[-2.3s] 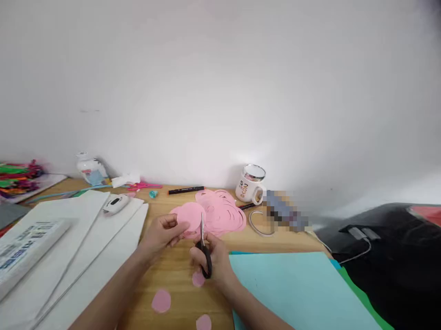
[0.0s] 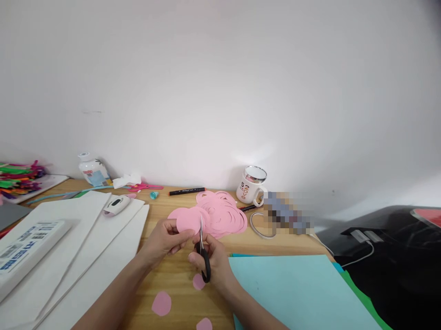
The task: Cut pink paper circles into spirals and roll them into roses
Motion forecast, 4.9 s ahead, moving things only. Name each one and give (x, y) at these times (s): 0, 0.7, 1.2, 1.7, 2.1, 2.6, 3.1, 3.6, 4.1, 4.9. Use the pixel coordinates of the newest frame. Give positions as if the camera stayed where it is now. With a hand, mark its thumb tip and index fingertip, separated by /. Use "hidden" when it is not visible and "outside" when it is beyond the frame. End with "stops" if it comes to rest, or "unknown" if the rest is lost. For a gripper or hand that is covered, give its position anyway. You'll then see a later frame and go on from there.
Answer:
left hand: (195, 231)/(188, 241) (193, 226)/(184, 236) (194, 231)/(189, 240) (194, 230)/(187, 237) (191, 226)/(180, 235) (194, 232)/(189, 240) (194, 231)/(186, 239) (192, 227)/(182, 235) (195, 233)/(187, 242) (194, 230)/(182, 238)

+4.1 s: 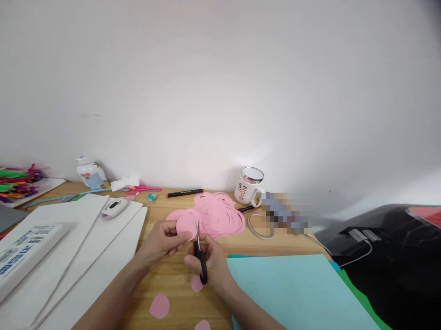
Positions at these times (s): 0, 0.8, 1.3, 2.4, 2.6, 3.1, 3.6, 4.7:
left hand: (192, 234)/(185, 243) (191, 231)/(179, 240) (193, 230)/(184, 245) (190, 228)/(177, 241) (189, 227)/(175, 238) (194, 233)/(185, 250) (193, 231)/(185, 247) (196, 232)/(185, 251)

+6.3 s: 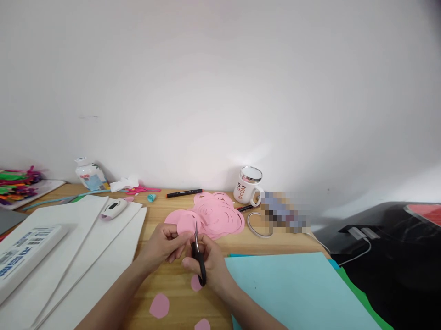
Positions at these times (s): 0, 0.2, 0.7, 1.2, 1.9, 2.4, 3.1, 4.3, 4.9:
left hand: (192, 234)/(183, 250) (192, 232)/(184, 249) (191, 232)/(177, 246) (194, 232)/(182, 250) (191, 231)/(186, 247) (192, 233)/(183, 252) (192, 235)/(184, 248) (191, 232)/(182, 246) (184, 219)/(178, 238)

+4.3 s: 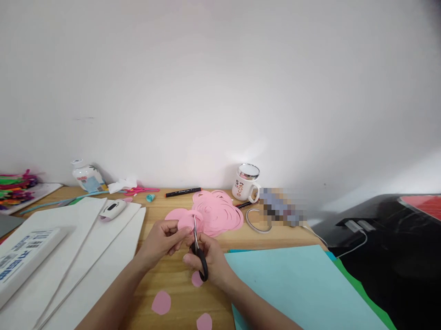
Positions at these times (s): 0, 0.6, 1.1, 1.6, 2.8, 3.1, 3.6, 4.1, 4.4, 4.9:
black-handled scissors: (197, 248) (196, 248) (196, 250) (194, 251) (211, 235) (215, 229) (222, 231) (210, 234) (190, 261) (213, 236)
pink paper circle cut into a spiral: (186, 224) (185, 221) (187, 225) (186, 228) (205, 219) (206, 218) (207, 230) stops
large pink paper circle: hidden hidden hidden hidden (178, 221) (178, 221) (180, 220) (180, 219) (180, 220) (173, 204)
small rounded pink paper centre piece: hidden hidden hidden hidden (186, 245) (197, 258) (219, 283) stops
small round pink paper scrap: (197, 280) (197, 280) (197, 280) (197, 280) (197, 280) (197, 280) (197, 280) (197, 280) (196, 286) (205, 319)
left hand: (190, 230)/(181, 244) (183, 217)/(177, 236) (192, 227)/(183, 246) (189, 230)/(179, 248) (191, 257)/(184, 271) (193, 264)/(191, 261) (181, 234)/(184, 227) (178, 233)/(181, 230) (172, 225)/(178, 228) (166, 208)/(163, 209)
right hand: (180, 264)/(191, 249) (180, 257)/(190, 250) (179, 267)/(189, 246) (179, 268)/(186, 250) (200, 229)/(202, 237) (209, 220)/(206, 221) (213, 222)/(212, 221) (197, 228)/(201, 235) (179, 269)/(178, 271) (199, 239)/(201, 232)

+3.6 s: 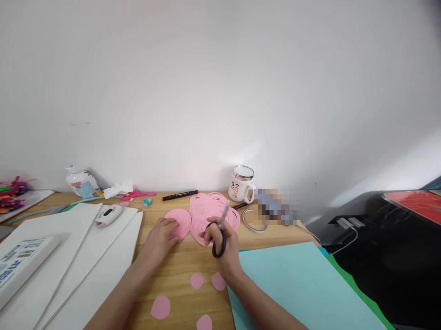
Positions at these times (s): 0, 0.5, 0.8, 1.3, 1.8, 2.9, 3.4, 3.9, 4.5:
black-handled scissors: (220, 231) (208, 235) (189, 263) (211, 237) (216, 232) (199, 248) stops
large pink paper circle: (178, 223) (178, 222) (178, 223) (171, 207) (192, 222) (178, 221) stops
small round pink paper scrap: (197, 280) (197, 280) (196, 288) (206, 319) stops
left hand: (179, 237)/(181, 230) (176, 236)/(179, 233) (170, 228)/(176, 231) (164, 211)/(161, 213) (190, 230)/(185, 238) (187, 225)/(180, 244) (187, 226)/(179, 244) (190, 231)/(181, 240) (189, 232)/(178, 243)
right hand: (211, 223)/(209, 222) (195, 230)/(199, 237) (178, 270)/(177, 273) (197, 239)/(199, 233) (201, 228)/(206, 225) (185, 259)/(188, 247) (185, 253)/(191, 250) (184, 260)/(190, 247) (185, 256)/(190, 249)

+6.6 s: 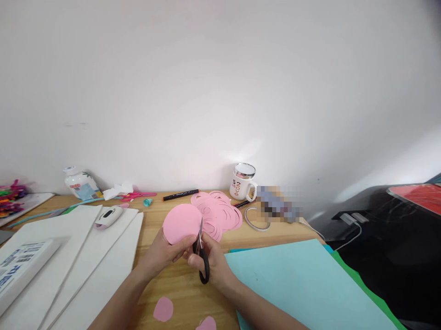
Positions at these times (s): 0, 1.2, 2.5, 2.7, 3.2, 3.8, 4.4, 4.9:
right hand: (186, 261)/(192, 250) (186, 257)/(192, 249) (185, 260)/(194, 246) (188, 256)/(196, 242) (190, 252)/(195, 246) stops

